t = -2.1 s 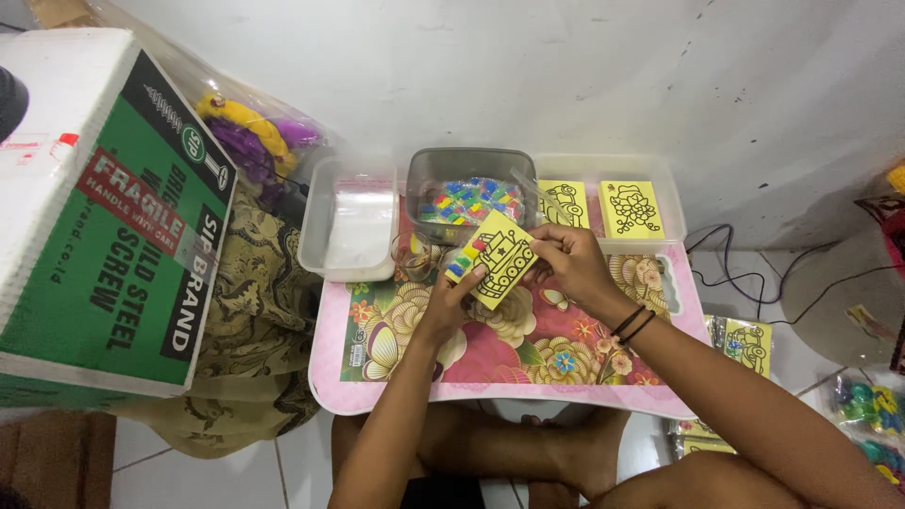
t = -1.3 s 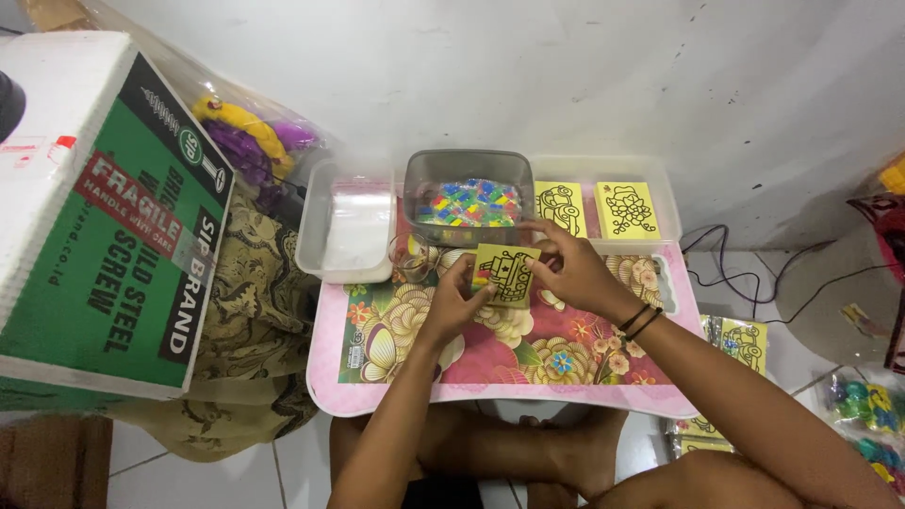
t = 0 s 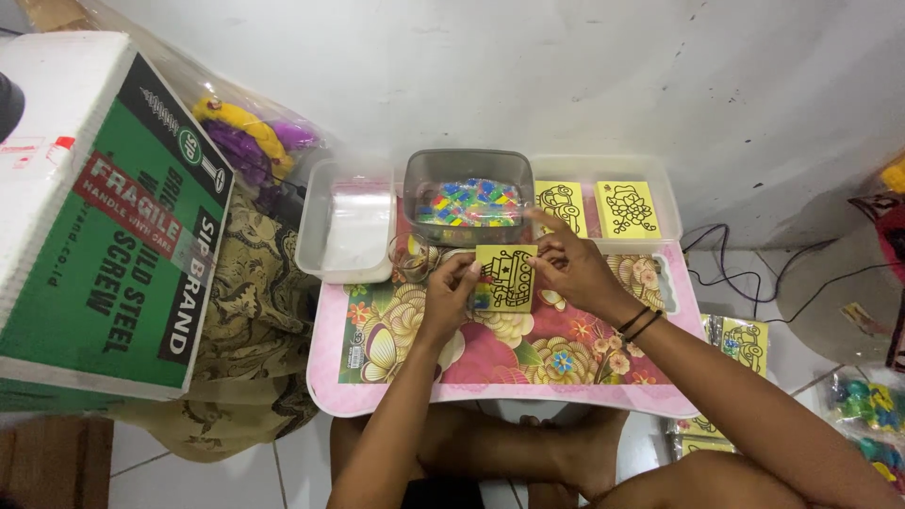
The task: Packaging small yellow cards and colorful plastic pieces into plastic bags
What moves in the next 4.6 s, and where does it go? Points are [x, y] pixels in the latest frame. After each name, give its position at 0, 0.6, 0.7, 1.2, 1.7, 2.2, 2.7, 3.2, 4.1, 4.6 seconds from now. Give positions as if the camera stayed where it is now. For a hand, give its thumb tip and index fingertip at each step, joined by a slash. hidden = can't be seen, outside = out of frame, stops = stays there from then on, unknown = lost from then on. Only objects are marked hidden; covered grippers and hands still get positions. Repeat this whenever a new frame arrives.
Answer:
bagged yellow boat card with colorful pieces: [503, 279] [502, 282] [502, 282] [507, 286] [515, 294] [518, 301] [501, 284] [493, 279] [491, 279] [508, 277]
left hand: [482, 259]/[489, 252] [471, 263]/[473, 244] [471, 263]/[474, 248] [470, 261]/[477, 264] [477, 260]/[483, 270] [464, 256]/[464, 264] [504, 297]/[479, 225] [496, 280]/[477, 229] [502, 278]/[473, 233] [473, 260]/[477, 257]
right hand: [528, 261]/[526, 204] [529, 268]/[516, 239] [530, 267]/[519, 243] [529, 264]/[527, 260] [537, 266]/[530, 261] [541, 274]/[539, 268] [525, 261]/[523, 256] [518, 277]/[530, 225] [503, 305]/[508, 230] [533, 275]/[539, 231]

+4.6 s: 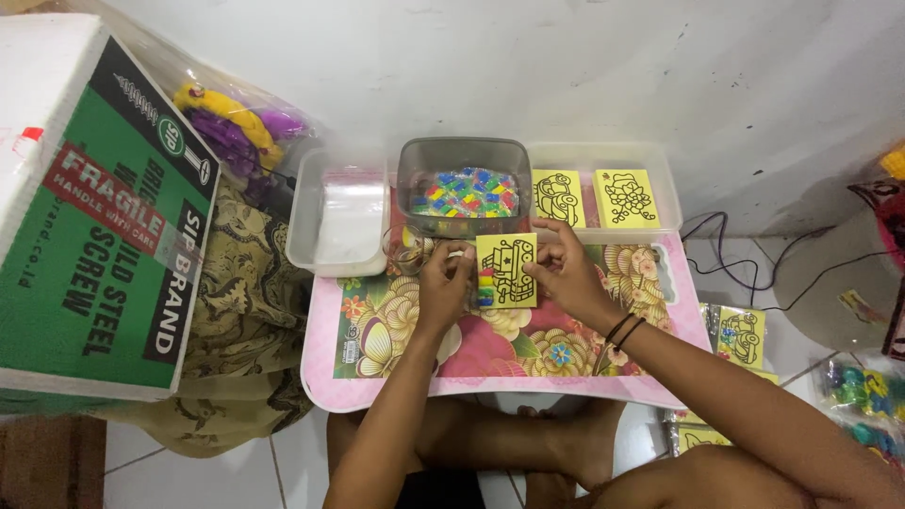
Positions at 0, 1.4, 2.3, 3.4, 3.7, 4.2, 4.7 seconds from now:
bagged yellow boat card with colorful pieces: [505, 270] [512, 279] [518, 286] [512, 297] stops
left hand: [469, 252]/[473, 249] [473, 251]/[478, 257] [479, 253]/[485, 246] [495, 265]/[497, 265] stops
right hand: [531, 267]/[537, 223] [535, 271]/[537, 257] [543, 257]/[537, 258] [538, 259]/[532, 261] stops

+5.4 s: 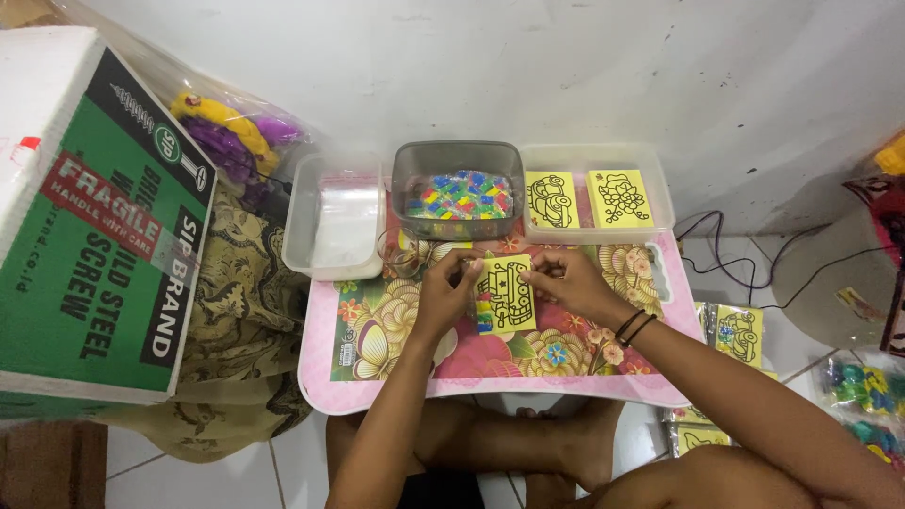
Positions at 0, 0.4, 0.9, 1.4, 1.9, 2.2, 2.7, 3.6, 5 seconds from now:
bagged yellow boat card with colorful pieces: [503, 294] [505, 288] [510, 287] [564, 277] [745, 273] [855, 308] [850, 410] [797, 471] [792, 471]
left hand: [481, 262]/[486, 258] [469, 257]/[478, 267] [458, 254]/[471, 259] [464, 257]/[477, 263] [467, 264]/[475, 269] stops
right hand: [526, 276]/[528, 274] [531, 266]/[534, 270] [534, 265]/[535, 270] [575, 252]/[574, 243] [768, 245]/[763, 254] [873, 287]/[870, 304] [877, 395]/[867, 398] [762, 452]/[766, 449] [735, 461]/[760, 453]

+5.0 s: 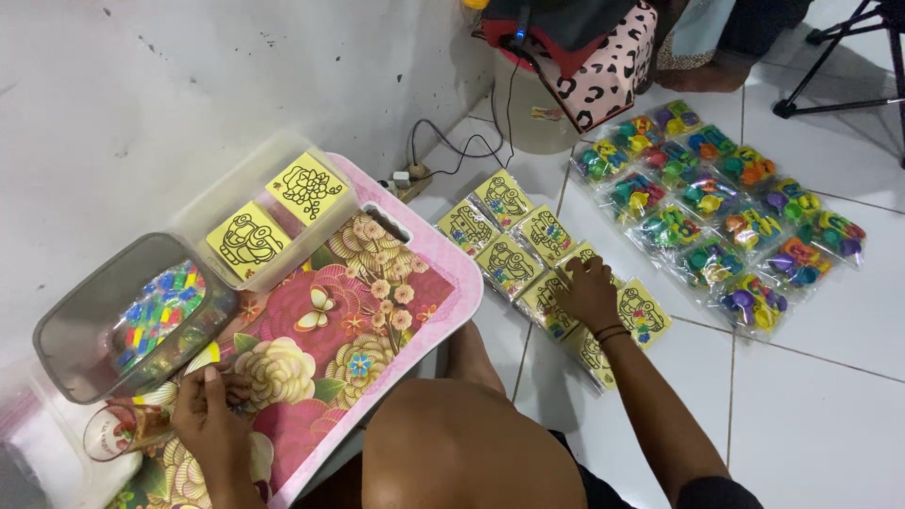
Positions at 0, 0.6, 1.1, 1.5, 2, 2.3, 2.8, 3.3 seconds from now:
bagged yellow boat card with colorful pieces: [584, 270] [580, 270] [572, 277] [563, 285] hidden hidden hidden hidden
left hand: [208, 370]/[226, 373] [207, 370]/[226, 370] [215, 371]/[234, 368] [216, 371]/[236, 365] [189, 399]/[197, 391] outside [79, 446]/[70, 444] outside/[3, 454]
right hand: [559, 292]/[569, 271] [545, 298]/[569, 270] [432, 244]/[433, 207] [269, 367]/[288, 350] [246, 359]/[264, 353] [246, 355]/[276, 345] [261, 342]/[290, 335] [262, 340]/[294, 333]

